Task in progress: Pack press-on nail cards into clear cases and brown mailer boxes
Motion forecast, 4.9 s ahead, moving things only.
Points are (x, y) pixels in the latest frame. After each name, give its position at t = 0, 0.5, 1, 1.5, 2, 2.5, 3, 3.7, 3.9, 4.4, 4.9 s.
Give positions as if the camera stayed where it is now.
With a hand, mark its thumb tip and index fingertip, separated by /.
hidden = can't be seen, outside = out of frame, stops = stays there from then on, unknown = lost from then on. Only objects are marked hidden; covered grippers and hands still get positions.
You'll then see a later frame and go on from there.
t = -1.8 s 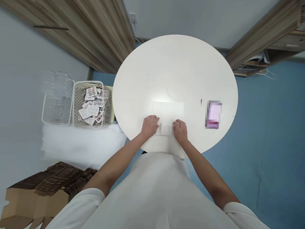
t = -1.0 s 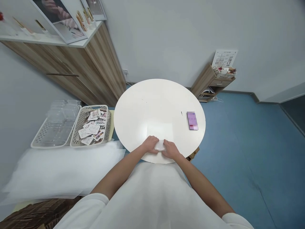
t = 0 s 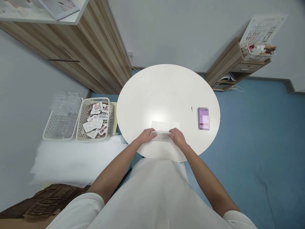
nail case in white foam wrap: (163, 134) (162, 135) (165, 133) (163, 135) (162, 137) (155, 138) (160, 137) (159, 136) (159, 138) (162, 145) (159, 138)
left hand: (157, 134)/(155, 135) (152, 132)/(151, 130) (163, 145)/(166, 136) (164, 153)/(167, 141) (160, 153)/(162, 141) (149, 141)/(147, 139) (158, 145)/(160, 144) (157, 148)/(160, 140) (158, 148)/(160, 139) (159, 150)/(162, 146) (157, 142)/(156, 135)
right hand: (169, 134)/(168, 133) (172, 133)/(171, 129) (173, 137)/(176, 131) (170, 142)/(169, 139) (168, 145)/(167, 137) (160, 148)/(160, 138) (160, 146)/(160, 138) (161, 148)/(159, 140) (160, 150)/(157, 139) (165, 149)/(164, 147) (163, 136)/(160, 132)

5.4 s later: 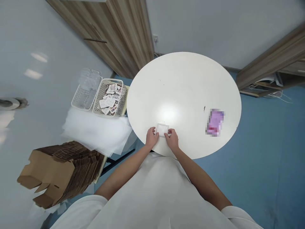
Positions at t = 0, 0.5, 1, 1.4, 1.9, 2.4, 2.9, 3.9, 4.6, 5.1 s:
nail case in white foam wrap: (163, 130) (152, 124) (135, 107) (135, 105) stops
brown cardboard mailer box: (47, 176) (47, 176) (47, 176) (47, 176) (47, 176) (47, 176) (47, 176) (18, 195) (4, 200) (5, 200)
left hand: (157, 133)/(156, 129) (146, 127)/(146, 125) (131, 113)/(131, 108) (131, 113)/(130, 107) (130, 113)/(127, 108) (126, 138)/(127, 135) (94, 161)/(96, 154) (71, 182)/(71, 176) (59, 185)/(68, 180) (58, 187)/(64, 184)
right hand: (166, 134)/(168, 131) (155, 128)/(157, 125) (138, 112)/(141, 108) (137, 113)/(140, 106) (142, 113)/(149, 105) (139, 130)/(139, 125) (107, 148)/(107, 144) (62, 162)/(61, 163) (48, 162)/(52, 158) (64, 190)/(68, 184)

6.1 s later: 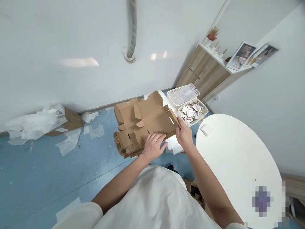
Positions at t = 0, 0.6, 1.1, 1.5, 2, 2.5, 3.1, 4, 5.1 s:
brown cardboard mailer box: (155, 119) (224, 145) (233, 169) (230, 168) (229, 166) (230, 167) (228, 164) (225, 163) (222, 162)
left hand: (166, 144)/(167, 137) (205, 149)/(199, 138) (215, 165)/(217, 157) (213, 161)/(212, 151) (212, 166)/(215, 168) (216, 167)/(227, 163) (212, 166)/(225, 160) (215, 160)/(213, 155) (209, 158)/(215, 152)
right hand: (178, 127)/(177, 117) (243, 167)/(242, 160) (240, 193)/(241, 188) (238, 191)/(240, 189) (240, 173)/(241, 171) (238, 177)/(236, 171) (220, 181)/(230, 170) (216, 177)/(226, 167) (212, 177)/(225, 166)

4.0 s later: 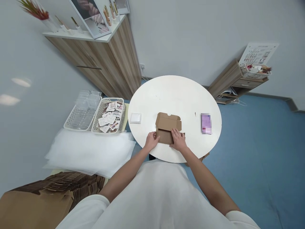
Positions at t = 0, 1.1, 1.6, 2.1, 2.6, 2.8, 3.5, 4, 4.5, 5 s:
nail case in white foam wrap: (136, 118) (136, 118) (136, 118) (136, 118) (136, 118) (136, 118) (136, 118) (138, 120) (161, 118) (174, 133)
brown cardboard mailer box: (167, 129) (165, 131) (166, 130) (168, 130) (170, 130) (172, 127) (174, 121) stops
left hand: (158, 137)/(156, 133) (155, 139)/(155, 129) (161, 149)/(158, 130) (162, 149)/(160, 130) (160, 141)/(160, 133) (163, 138)/(162, 130) (139, 127)/(135, 122) (135, 123)/(133, 119) (154, 122)/(153, 115) (172, 135)/(171, 128)
right hand: (171, 145)/(171, 130) (168, 150)/(169, 131) (178, 144)/(188, 134) (177, 140)/(178, 137) (180, 140)/(179, 138) (181, 137)/(181, 135) (154, 130)/(153, 123) (137, 125)/(140, 119) (159, 125)/(164, 119) (179, 134)/(179, 131)

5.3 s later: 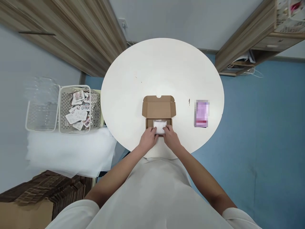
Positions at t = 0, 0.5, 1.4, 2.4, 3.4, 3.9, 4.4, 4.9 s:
brown cardboard mailer box: (159, 114) (159, 114) (158, 114) (153, 138) (155, 135) (155, 133) (154, 133) (156, 130)
left hand: (157, 135)/(158, 129) (158, 130)/(157, 128) (145, 110)/(148, 111) (140, 143)/(142, 132) (140, 143)/(139, 136) (140, 143)/(140, 136) (138, 155)/(138, 140) (138, 145)/(139, 136)
right hand: (165, 134)/(162, 130) (165, 132)/(164, 128) (172, 113)/(169, 112) (164, 147)/(165, 134) (162, 148)/(165, 142) (161, 146)/(163, 143) (159, 158)/(163, 145) (163, 150)/(165, 138)

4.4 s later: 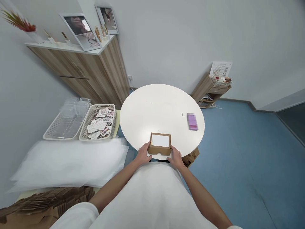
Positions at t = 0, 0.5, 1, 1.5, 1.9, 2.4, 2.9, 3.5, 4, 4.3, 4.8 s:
brown cardboard mailer box: (160, 144) (161, 139) (161, 139) (160, 140) (159, 142) (166, 146) (163, 146) (193, 160) (193, 151) stops
left hand: (151, 156)/(151, 141) (154, 140)/(153, 136) (154, 139)/(153, 132) (153, 135)/(153, 134) (152, 139)/(152, 136) (158, 148)/(154, 142) (158, 145)/(154, 139) (208, 159)/(203, 147) (208, 156)/(205, 148) (198, 160)/(196, 155) (154, 158)/(151, 151)
right hand: (169, 158)/(170, 146) (173, 142)/(173, 136) (173, 136)/(171, 141) (173, 138)/(171, 137) (172, 141)/(171, 138) (174, 150)/(178, 144) (171, 145)/(173, 140) (219, 161)/(220, 159) (222, 161)/(223, 159) (216, 164)/(217, 161) (173, 151)/(172, 146)

